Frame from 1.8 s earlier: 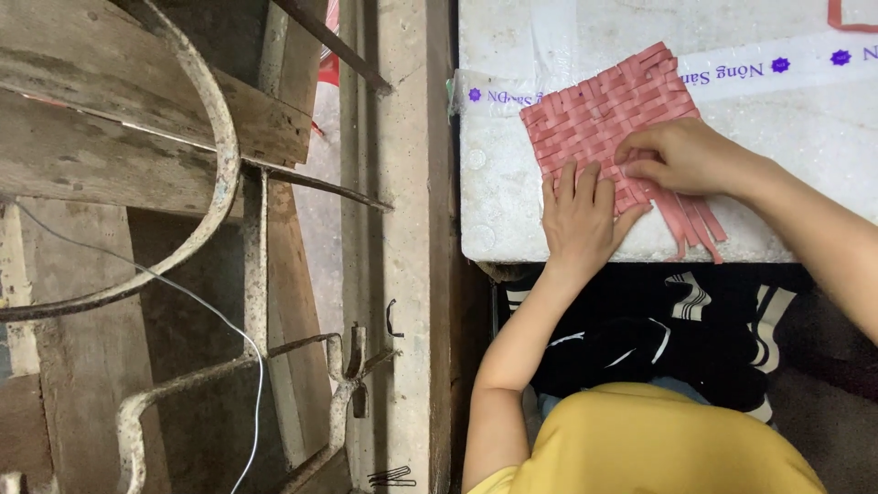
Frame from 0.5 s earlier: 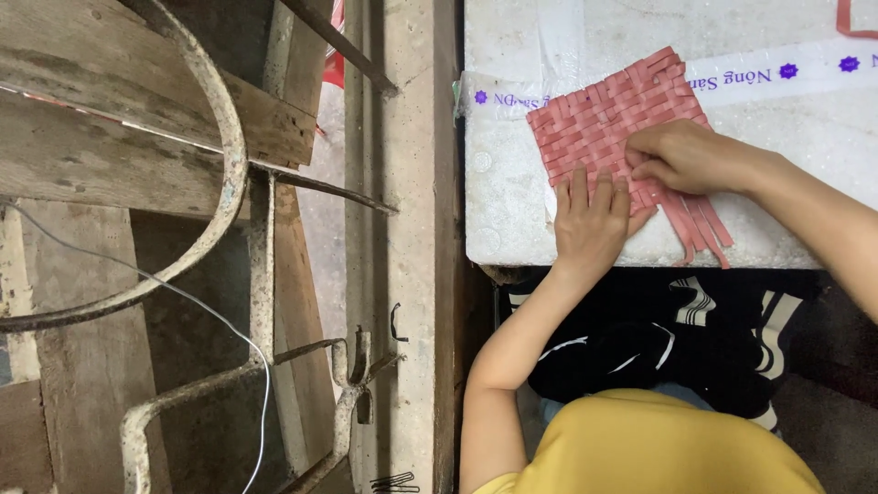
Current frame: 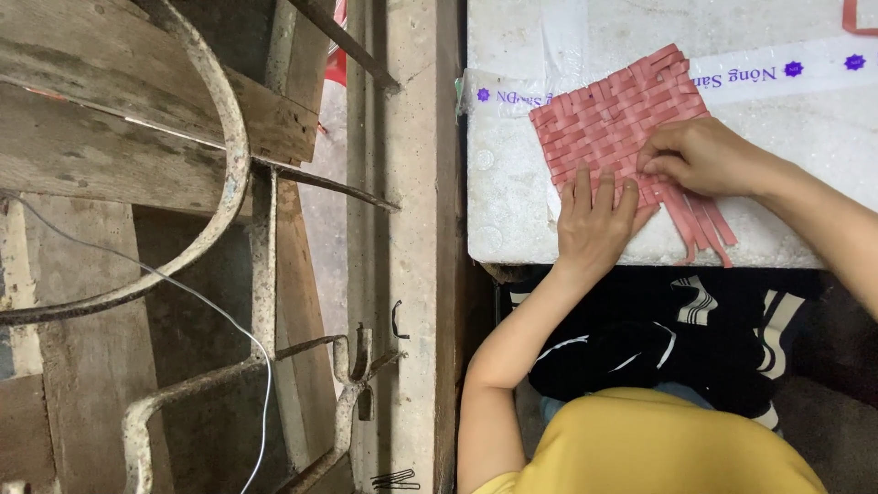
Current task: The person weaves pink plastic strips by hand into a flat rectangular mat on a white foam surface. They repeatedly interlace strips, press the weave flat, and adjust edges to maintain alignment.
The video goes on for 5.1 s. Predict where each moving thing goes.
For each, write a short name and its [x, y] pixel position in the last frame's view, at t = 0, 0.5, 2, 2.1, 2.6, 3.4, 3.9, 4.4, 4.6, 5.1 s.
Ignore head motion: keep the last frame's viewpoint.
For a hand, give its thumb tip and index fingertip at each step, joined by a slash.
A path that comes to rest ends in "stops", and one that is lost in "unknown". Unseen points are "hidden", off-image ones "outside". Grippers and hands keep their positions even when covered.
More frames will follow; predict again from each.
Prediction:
left hand: [664, 200]/[625, 183] [663, 200]/[624, 191] [626, 215]/[656, 200] [631, 213]/[658, 200] [665, 209]/[654, 196] [664, 194]/[642, 203] [665, 196]/[642, 175] [664, 195]/[646, 174] [664, 194]/[650, 177] [665, 195]/[656, 182]
right hand: [648, 166]/[642, 171] [640, 160]/[642, 161] [653, 161]/[651, 168] [652, 161]/[650, 168] [652, 160]/[642, 162] [649, 158]/[648, 160] [652, 174]/[647, 171] [650, 180]/[648, 170] [652, 182]/[653, 171] [662, 184]/[646, 172]

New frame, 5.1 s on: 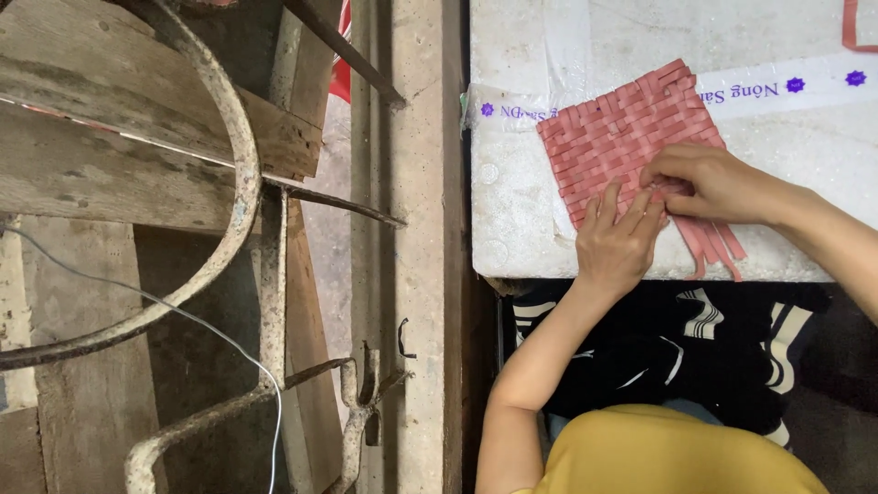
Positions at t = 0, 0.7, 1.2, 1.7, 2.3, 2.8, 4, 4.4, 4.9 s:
left hand: [668, 212]/[659, 199] [669, 214]/[641, 205] [670, 215]/[644, 204] [671, 214]/[644, 204] [661, 213]/[643, 209] [670, 214]/[644, 208] [670, 215]/[644, 207] [660, 213]/[642, 215] [671, 214]/[647, 208]
right hand: [663, 200]/[646, 188] [659, 195]/[657, 199] [657, 192]/[661, 201] [660, 190]/[657, 180] [646, 189]/[670, 193] [651, 188]/[658, 184] [655, 194]/[657, 176] [659, 184]/[673, 196] [662, 192]/[670, 198]

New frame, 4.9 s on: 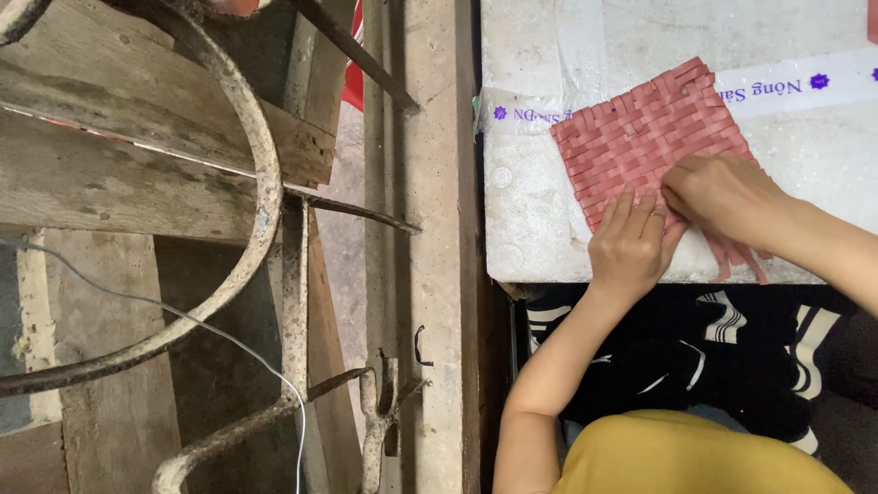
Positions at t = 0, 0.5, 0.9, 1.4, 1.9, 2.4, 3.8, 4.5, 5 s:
right hand: [677, 195]/[685, 200] [676, 207]/[664, 186] [680, 212]/[665, 188] [684, 211]/[664, 194] [682, 187]/[669, 181] [678, 187]/[668, 187] [669, 194]/[662, 181] [667, 204]/[668, 180] [678, 211]/[659, 180]

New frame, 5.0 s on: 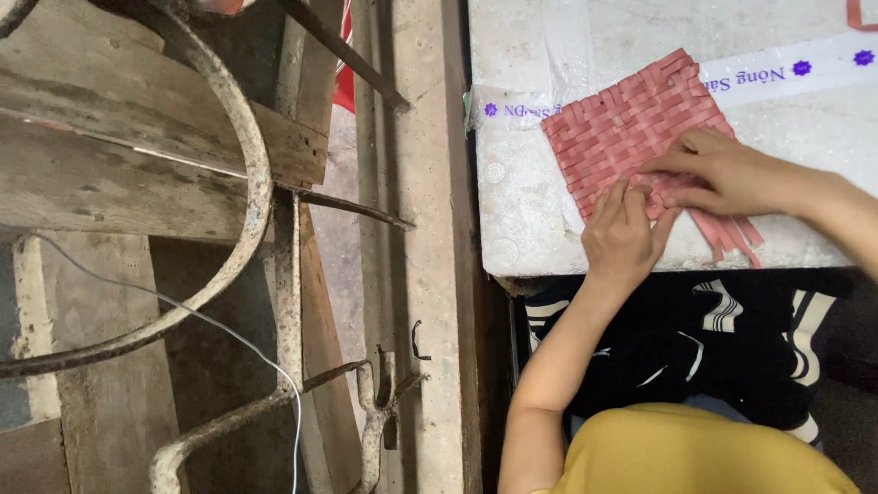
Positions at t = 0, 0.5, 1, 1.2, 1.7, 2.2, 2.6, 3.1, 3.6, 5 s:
pink woven plastic mat: [650, 145] [650, 145] [650, 145] [650, 145] [646, 144] [649, 141] [655, 140] [653, 148] [698, 163] [718, 263]
left hand: [677, 201]/[644, 191] [678, 207]/[644, 195] [565, 230]/[568, 220] [581, 239]/[572, 225] [601, 236]/[582, 219] [613, 230]/[583, 204] [604, 229]/[583, 208] [593, 222]/[570, 196] [587, 192]/[578, 174] [609, 207]/[617, 192]
right hand: [665, 201]/[646, 171] [665, 196]/[647, 171] [664, 195]/[649, 166] [661, 207]/[647, 179] [593, 226]/[584, 220] [612, 209]/[590, 209] [605, 213]/[598, 221] [613, 200]/[573, 203] [615, 176]/[594, 163] [614, 180]/[603, 192]

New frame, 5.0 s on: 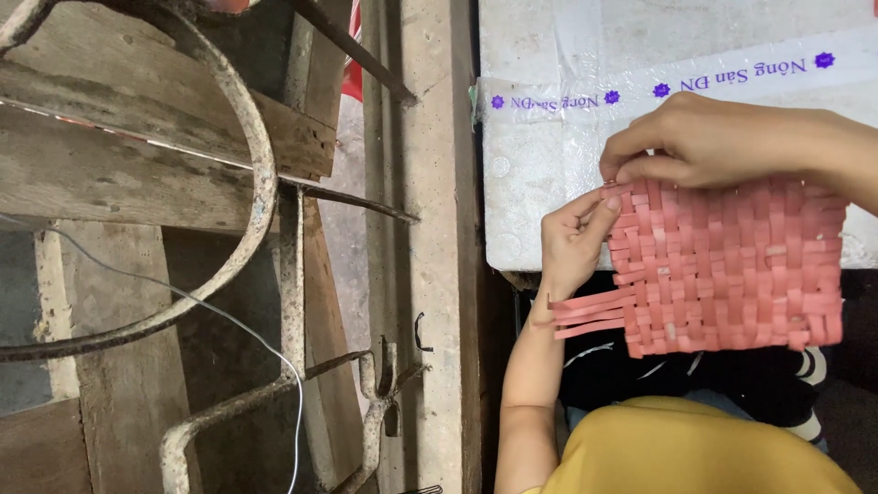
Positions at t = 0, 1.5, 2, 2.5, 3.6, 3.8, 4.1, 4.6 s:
pink woven plastic mat: [727, 261] [681, 313] [687, 307] [689, 318] [699, 295] [698, 294] [696, 259] [687, 151]
left hand: [615, 202]/[624, 187] [655, 228]/[650, 245] [667, 204]/[674, 212] [675, 219]/[681, 219] [678, 207]/[688, 200] [680, 204]/[689, 195] [641, 154]/[672, 163] [602, 163]/[599, 140]
right hand: [621, 175]/[610, 187] [688, 218]/[686, 228] [714, 208]/[685, 206] [710, 214]/[666, 212] [698, 192]/[686, 198] [700, 202]/[682, 191] [703, 154]/[681, 137] [794, 52]/[798, 21]

